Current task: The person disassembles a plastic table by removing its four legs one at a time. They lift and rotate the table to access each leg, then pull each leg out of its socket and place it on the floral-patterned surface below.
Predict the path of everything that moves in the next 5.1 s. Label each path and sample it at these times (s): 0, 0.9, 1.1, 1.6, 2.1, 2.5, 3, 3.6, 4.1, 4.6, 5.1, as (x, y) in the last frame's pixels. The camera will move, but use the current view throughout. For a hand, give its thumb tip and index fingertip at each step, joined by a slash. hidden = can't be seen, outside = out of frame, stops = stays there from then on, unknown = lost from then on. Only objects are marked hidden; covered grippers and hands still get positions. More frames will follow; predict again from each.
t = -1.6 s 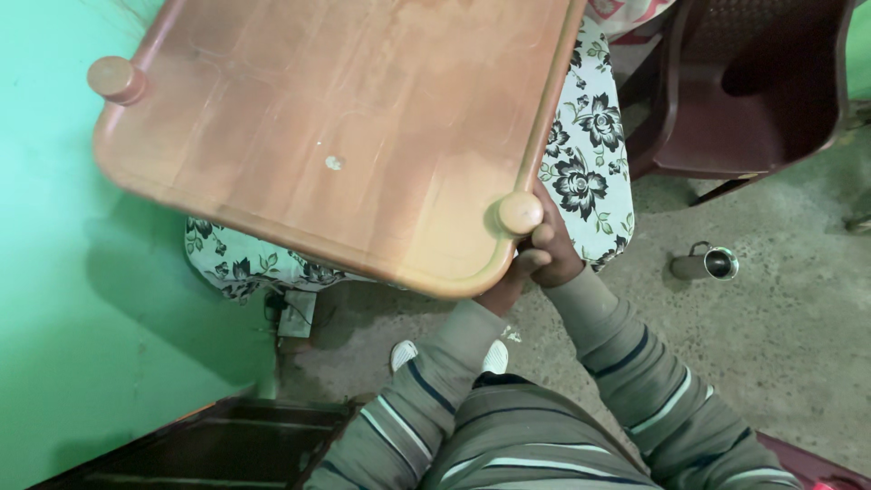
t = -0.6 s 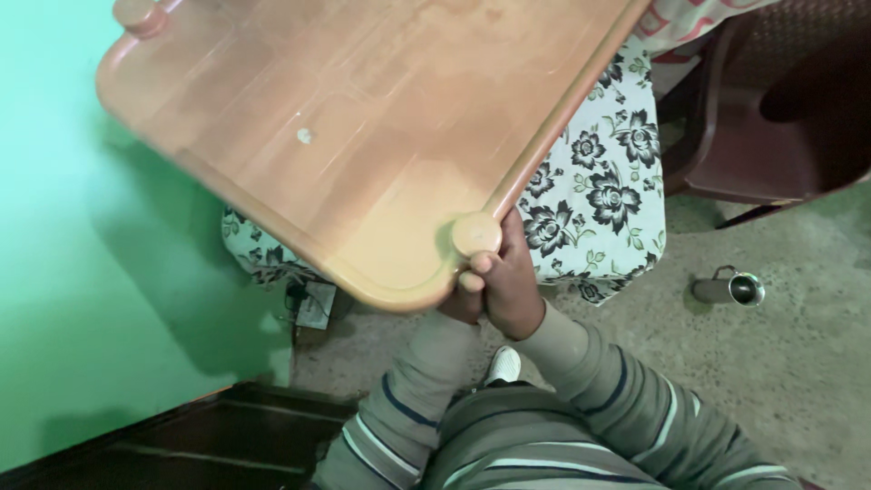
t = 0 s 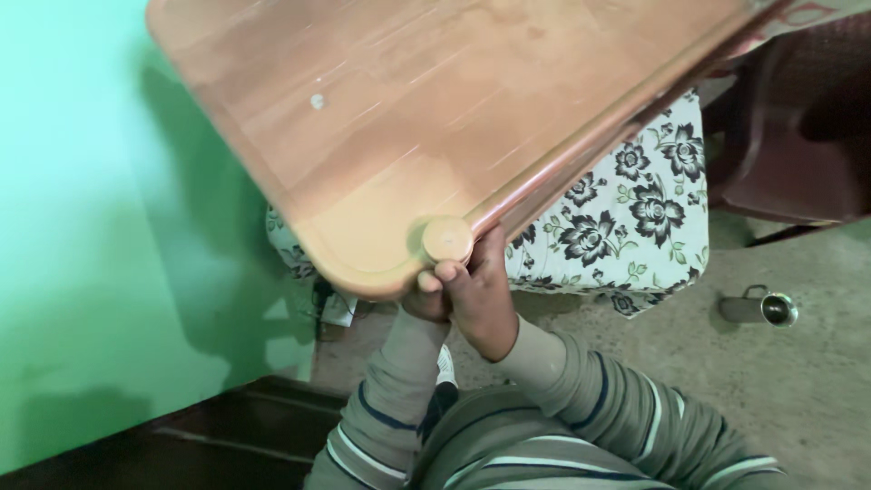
brown plastic tabletop: (435, 102) (461, 30) (433, 12) outside outside (357, 8) (386, 6) (428, 19) (433, 26) (433, 50) (458, 91)
brown perforated table shelf with legs: (572, 174) (482, 162) (454, 152) (407, 130) (393, 155) (376, 164) (391, 164) (420, 172) (418, 176) (410, 186) (427, 207)
left hand: (420, 276)/(465, 219) (328, 189)/(355, 148) (287, 164)/(315, 129) (228, 106)/(254, 78) (205, 127)/(260, 111) (211, 152)/(242, 124) (286, 200)/(280, 179) (318, 244)/(318, 243) (308, 224)/(303, 229) (306, 218)/(298, 221) (308, 214)/(301, 216)
right hand: (442, 260)/(464, 214) (354, 202)/(379, 149) (314, 185)/(342, 127) (269, 143)/(286, 90) (231, 164)/(242, 124) (249, 199)/(241, 151) (278, 178)/(287, 148) (246, 172)/(249, 149) (240, 168)/(237, 152) (238, 169)/(236, 157) (262, 230)/(263, 204)

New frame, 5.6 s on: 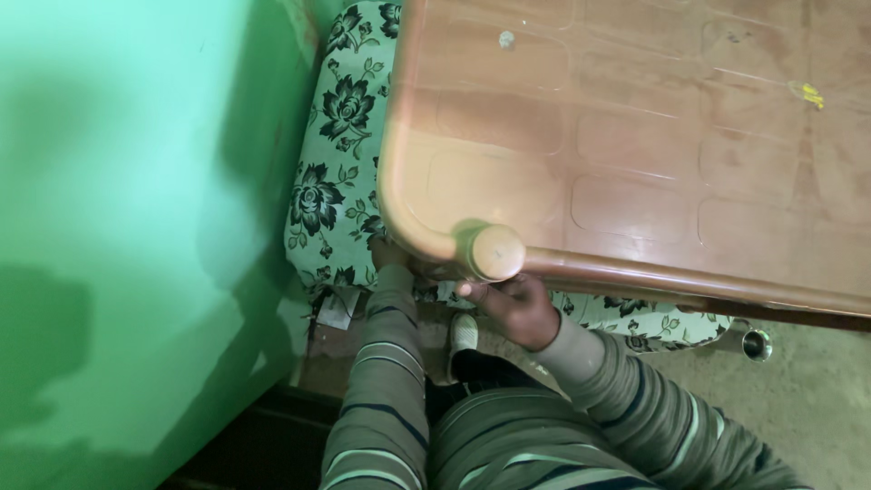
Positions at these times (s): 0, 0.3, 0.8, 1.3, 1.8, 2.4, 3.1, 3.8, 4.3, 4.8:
brown plastic tabletop: (646, 136) (642, 136) (653, 128) (679, 128) (682, 130) (718, 143) (738, 139) (712, 177) (702, 182) (695, 186)
brown perforated table shelf with legs: (592, 293) (594, 285) (587, 282) (584, 286) (584, 289) (606, 289) (627, 270) (630, 265) (626, 269) (624, 271)
left hand: (394, 233)/(383, 233) (396, 233)/(384, 231) (449, 286)/(438, 257) (449, 282)/(443, 260) (446, 290)/(441, 260) (510, 295)/(487, 248) (543, 275)/(526, 254) (538, 272)/(529, 259) (536, 271)/(528, 262) (547, 276)/(527, 259)
right hand: (470, 292)/(466, 280) (467, 284)/(462, 271) (468, 279)/(462, 265) (470, 289)/(463, 281) (475, 296)/(467, 285) (499, 300)/(491, 280) (608, 257)/(568, 254) (614, 259)/(584, 268) (581, 269)/(567, 262) (575, 273)/(559, 265)

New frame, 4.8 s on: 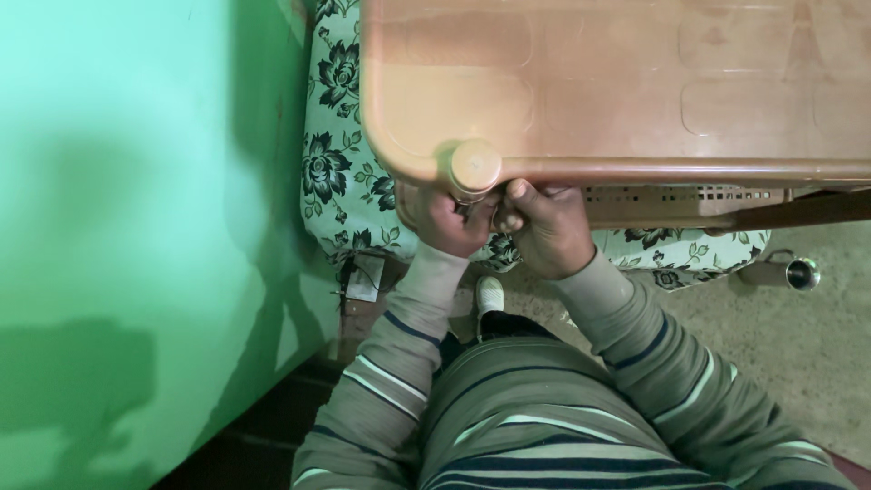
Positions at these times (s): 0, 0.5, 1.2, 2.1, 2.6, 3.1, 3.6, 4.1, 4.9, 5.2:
brown plastic tabletop: (626, 82) (620, 77) (666, 78) (722, 72) (705, 91) (680, 52) (699, 42) (797, 71) (854, 103) (838, 99)
brown perforated table shelf with legs: (606, 204) (605, 199) (615, 203) (527, 236) (527, 236) (527, 236) (527, 236) (564, 230) (549, 226) (546, 223)
left hand: (498, 192)/(479, 179) (507, 187)/(487, 167) (498, 196)/(501, 170) (658, 230)/(642, 232) (786, 232)/(779, 217) (820, 232)/(807, 217) outside outside outside outside
right hand: (517, 182)/(505, 178) (531, 176)/(520, 175) (553, 181)/(534, 181) (689, 203)/(671, 205) (854, 228)/(831, 203) outside outside outside outside outside

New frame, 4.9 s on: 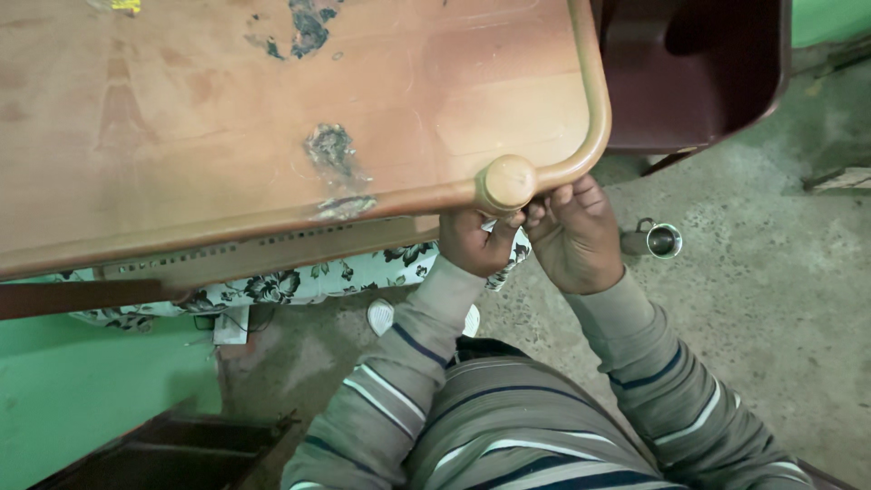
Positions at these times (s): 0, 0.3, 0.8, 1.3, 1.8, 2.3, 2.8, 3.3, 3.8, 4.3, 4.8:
brown plastic tabletop: (279, 109) (266, 107) (262, 102) (260, 90) (235, 87) (213, 57) (230, 57) (197, 40) (179, 32) outside outside
brown perforated table shelf with legs: (293, 252) (295, 249) (292, 239) (292, 231) (294, 232) (267, 217) stops
left hand: (527, 213)/(521, 188) (523, 209)/(514, 178) (526, 205)/(515, 177) (521, 204)/(486, 158) (509, 206)/(487, 170) (470, 212)/(458, 164) (253, 198)/(262, 169) (208, 192)/(206, 145) (208, 175)/(209, 175) (174, 131)/(172, 135) (160, 107)/(155, 110)
right hand: (567, 186)/(554, 173) (560, 183)/(549, 173) (558, 180)/(549, 173) (567, 166)/(561, 167) (550, 168)/(543, 167) (486, 239)/(495, 239) (348, 209)/(349, 197) (286, 175)/(271, 148) (252, 151)/(232, 153) (250, 113)/(237, 115) (234, 83)/(224, 86)

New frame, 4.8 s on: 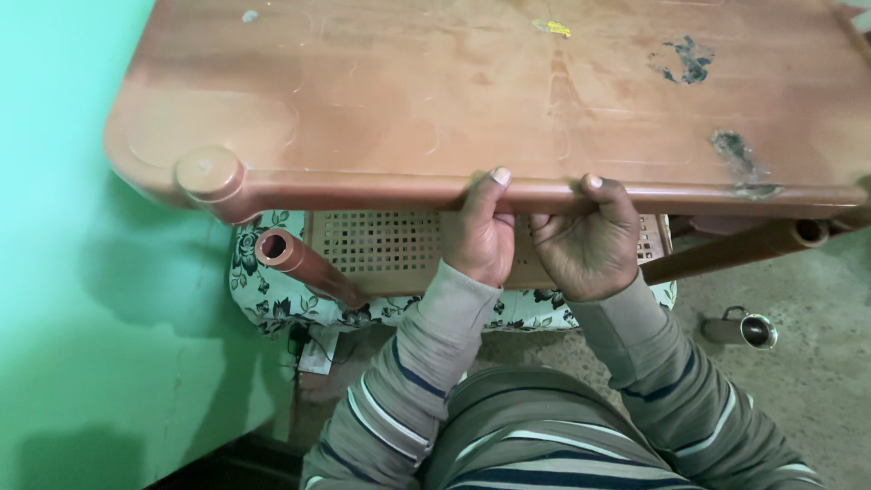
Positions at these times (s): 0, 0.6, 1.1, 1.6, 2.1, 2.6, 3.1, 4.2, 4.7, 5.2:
brown plastic tabletop: (510, 82) (509, 88) (510, 103) (511, 124) (558, 137) (572, 144) (600, 151) (708, 139) (741, 159) outside
left hand: (499, 180)/(490, 182) (498, 192)/(489, 197) (522, 215)/(524, 213) (577, 236)/(562, 205) (635, 258)/(608, 224) (701, 274)/(684, 251) (732, 281)/(707, 253) (857, 246)/(810, 217) (817, 280)/(793, 264) outside
right hand: (592, 174)/(583, 175) (594, 192)/(585, 193) (620, 205)/(590, 186) (668, 226)/(626, 189) (710, 253)/(672, 208) (746, 269)/(701, 221) (759, 279)/(713, 230) (799, 254)/(755, 233) (792, 256)/(774, 251) (809, 278)/(794, 262)

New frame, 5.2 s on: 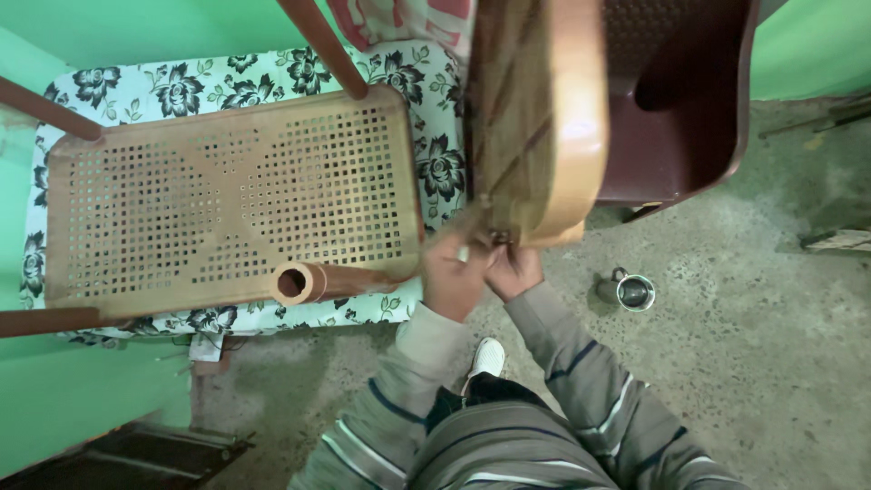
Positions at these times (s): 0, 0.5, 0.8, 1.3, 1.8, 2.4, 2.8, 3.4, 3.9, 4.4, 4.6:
brown plastic tabletop: (538, 116) (505, 131) (486, 130) (460, 119) (463, 115) (455, 127) (458, 130) (461, 139) stops
left hand: (486, 237)/(483, 202) (564, 192)/(525, 172) (529, 202)/(505, 189) (498, 204)/(483, 190) (491, 203)/(478, 195) (482, 203)/(471, 194) (481, 206)/(472, 196) (485, 220)/(477, 205) (490, 225)/(480, 209) (487, 220)/(477, 206) (488, 219)/(476, 202)
right hand: (512, 219)/(490, 208) (537, 233)/(510, 215) (528, 226)/(495, 217) (527, 227)/(503, 223) (506, 230)/(503, 232) (493, 229)/(495, 230) (493, 232)/(493, 234) (494, 239)/(495, 242) (496, 241)/(499, 242) (492, 235)/(492, 237) (493, 236)/(494, 234)

